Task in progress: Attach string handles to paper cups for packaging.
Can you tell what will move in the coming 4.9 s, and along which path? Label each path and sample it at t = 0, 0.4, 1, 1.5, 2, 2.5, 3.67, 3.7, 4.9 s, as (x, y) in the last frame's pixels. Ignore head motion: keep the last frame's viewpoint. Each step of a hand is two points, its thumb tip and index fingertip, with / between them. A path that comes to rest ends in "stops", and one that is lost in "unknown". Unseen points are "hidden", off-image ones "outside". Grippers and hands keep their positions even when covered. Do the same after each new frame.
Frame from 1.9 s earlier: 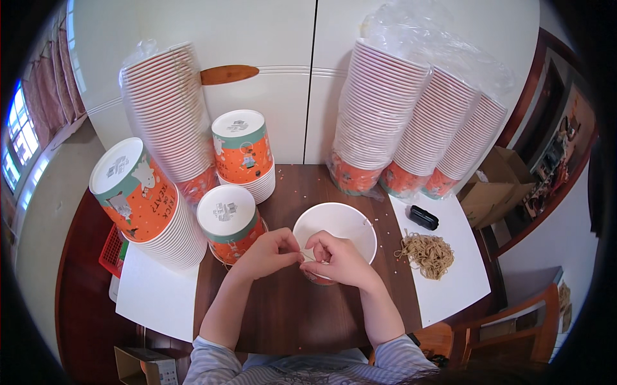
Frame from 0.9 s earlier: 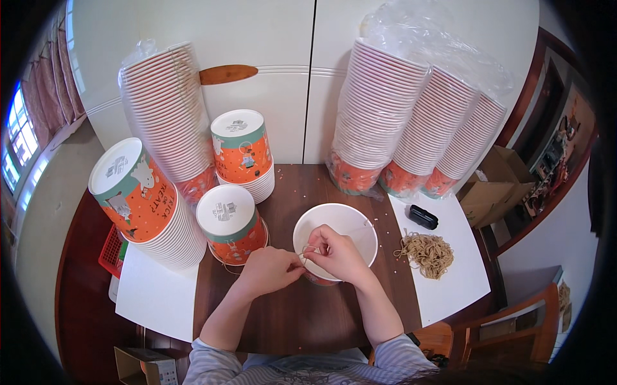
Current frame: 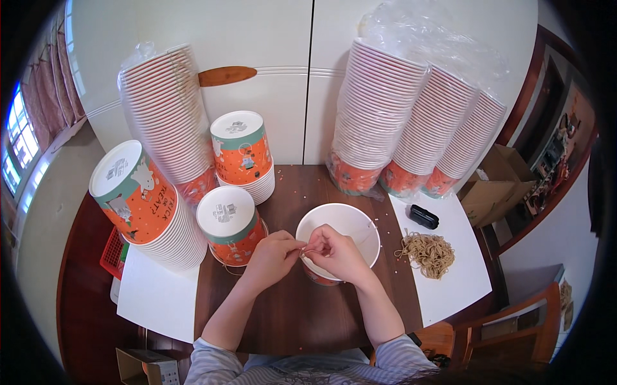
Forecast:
left hand: (297, 251)/(304, 243) (295, 252)/(298, 242) (287, 265)/(292, 265) (293, 255)/(291, 251) (296, 248)/(296, 243) (303, 253)/(302, 248) (300, 251)/(298, 241) (300, 251)/(298, 240) (299, 248)/(298, 248)

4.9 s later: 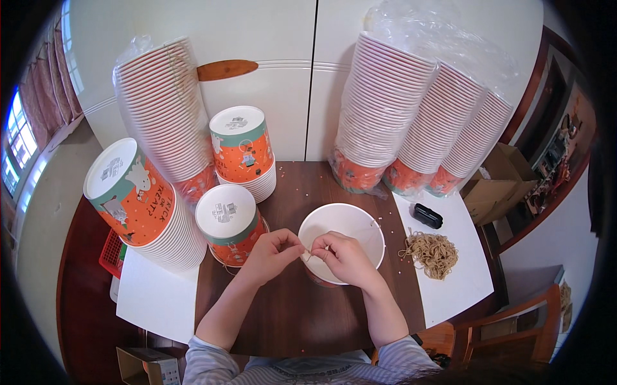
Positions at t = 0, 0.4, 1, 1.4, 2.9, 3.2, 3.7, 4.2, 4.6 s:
orange paper cup with string handle: (340, 242) (340, 241) (341, 241) (342, 240) (339, 240) (338, 240) (338, 239) (309, 236) (313, 238)
twine handle string: (308, 255) (311, 254) (313, 252) (311, 253) (312, 248) (310, 249) (298, 257) (312, 280) (307, 283)
left hand: (302, 249)/(300, 249) (306, 255)/(307, 254) (309, 251)/(311, 250) (306, 248)/(307, 248) (305, 250)/(304, 244) (303, 249)/(302, 244) (295, 251)/(294, 247) (303, 282)/(303, 278) (303, 286)/(306, 280)
right hand: (316, 251)/(316, 250) (319, 247)/(321, 246) (318, 248)/(320, 246) (318, 249)/(321, 248) (314, 251)/(316, 248) (317, 250)/(318, 247) (301, 280)/(303, 272) (320, 287)/(322, 283) (311, 293)/(311, 290)

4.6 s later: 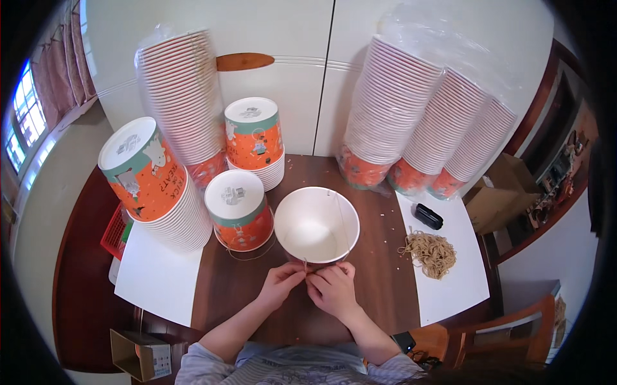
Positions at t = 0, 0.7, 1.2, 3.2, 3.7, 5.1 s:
orange paper cup with string handle: (316, 227) (319, 231) (322, 230) (330, 231) (326, 232) (245, 182)
twine handle string: (307, 270) (307, 274) (306, 275) (329, 269) (334, 272) (271, 243)
left hand: (302, 274)/(307, 268) (300, 273)/(302, 271) (293, 258)/(294, 258) (318, 266)/(318, 267) (290, 260)/(289, 257) (197, 212)/(205, 212)
right hand: (311, 281)/(311, 278) (308, 287)/(307, 281) (310, 288)/(308, 284) (319, 288)/(321, 286) (327, 281)/(336, 268) (283, 185)/(281, 189)

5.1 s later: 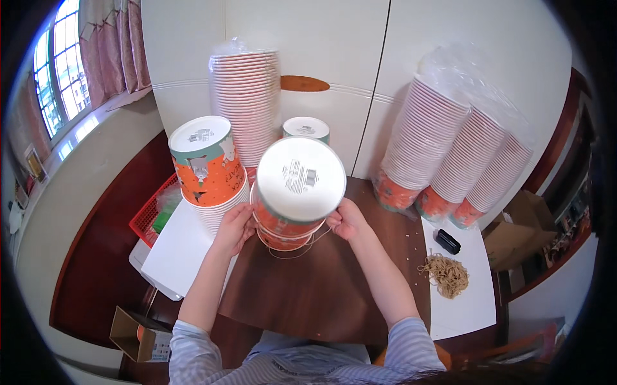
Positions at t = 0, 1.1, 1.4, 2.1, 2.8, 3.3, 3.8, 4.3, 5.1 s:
orange paper cup with string handle: (297, 188) (290, 206) (290, 207) (292, 209) (290, 208) (290, 210) (289, 210) (290, 209) (286, 213)
twine handle string: (310, 243) (310, 243) (310, 243) (297, 253) (292, 254) (289, 254) (289, 254) (311, 247) (311, 247)
orange paper cup: (307, 132) (307, 132) (307, 132) (307, 132) (307, 132) (307, 132) (307, 132) (307, 132) (341, 161)
short stack of orange paper cups: (309, 182) (309, 182) (309, 182) (309, 182) (309, 182) (309, 182) (309, 182) (309, 182) (335, 200)
left hand: (249, 207)/(257, 208) (262, 234)/(266, 238) (261, 235)/(266, 239) (258, 247)/(264, 240) (267, 257)/(276, 250) (262, 256)/(269, 247) (262, 255)/(270, 247) (293, 206)/(294, 192) (337, 157)/(330, 150)
right hand: (328, 196)/(327, 198) (314, 214)/(309, 211) (315, 219)/(310, 213) (316, 232)/(319, 223) (306, 247)/(304, 244) (304, 247)/(304, 244) (303, 247)/(305, 244) (336, 256)/(335, 253) (337, 268)/(338, 265)

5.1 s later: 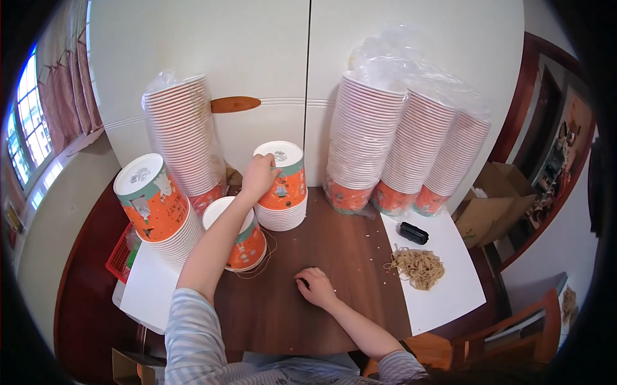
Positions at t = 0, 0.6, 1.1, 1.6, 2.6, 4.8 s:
orange paper cup: (281, 175) (289, 158) (307, 217) (309, 245) (314, 250) (321, 254)
short stack of orange paper cups: (282, 215) (286, 188) stops
left hand: (278, 171)/(270, 165) (283, 149)/(274, 145) (256, 212)/(256, 213) (277, 260)/(272, 252) (301, 291)/(305, 277) (292, 273)/(293, 267)
right hand: (300, 280)/(300, 277) (299, 279)/(297, 276) (354, 257)/(346, 254) (316, 281)/(315, 265) (311, 288)/(305, 280) (409, 260)/(410, 256)

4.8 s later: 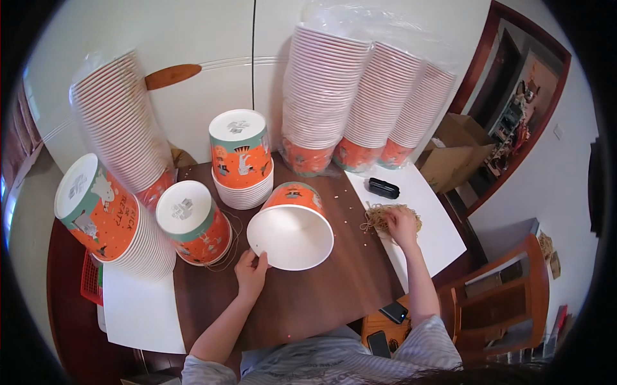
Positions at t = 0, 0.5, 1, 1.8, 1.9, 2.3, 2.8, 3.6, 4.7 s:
bundle of twine strings: (389, 221) (400, 222) (399, 222) (378, 221) (376, 220) (370, 217) (389, 187) (381, 231) (376, 225)
left hand: (265, 254)/(265, 247) (267, 256)/(264, 245) (270, 260)/(262, 244) (264, 258)/(249, 235) stops
right hand: (385, 218)/(385, 213) (367, 205)/(371, 204) (405, 133)/(404, 136) (451, 129)/(449, 130) (428, 179)/(428, 175) (356, 214)/(358, 205) (432, 123)/(428, 124) (365, 208)/(367, 205) (367, 194)/(374, 198)

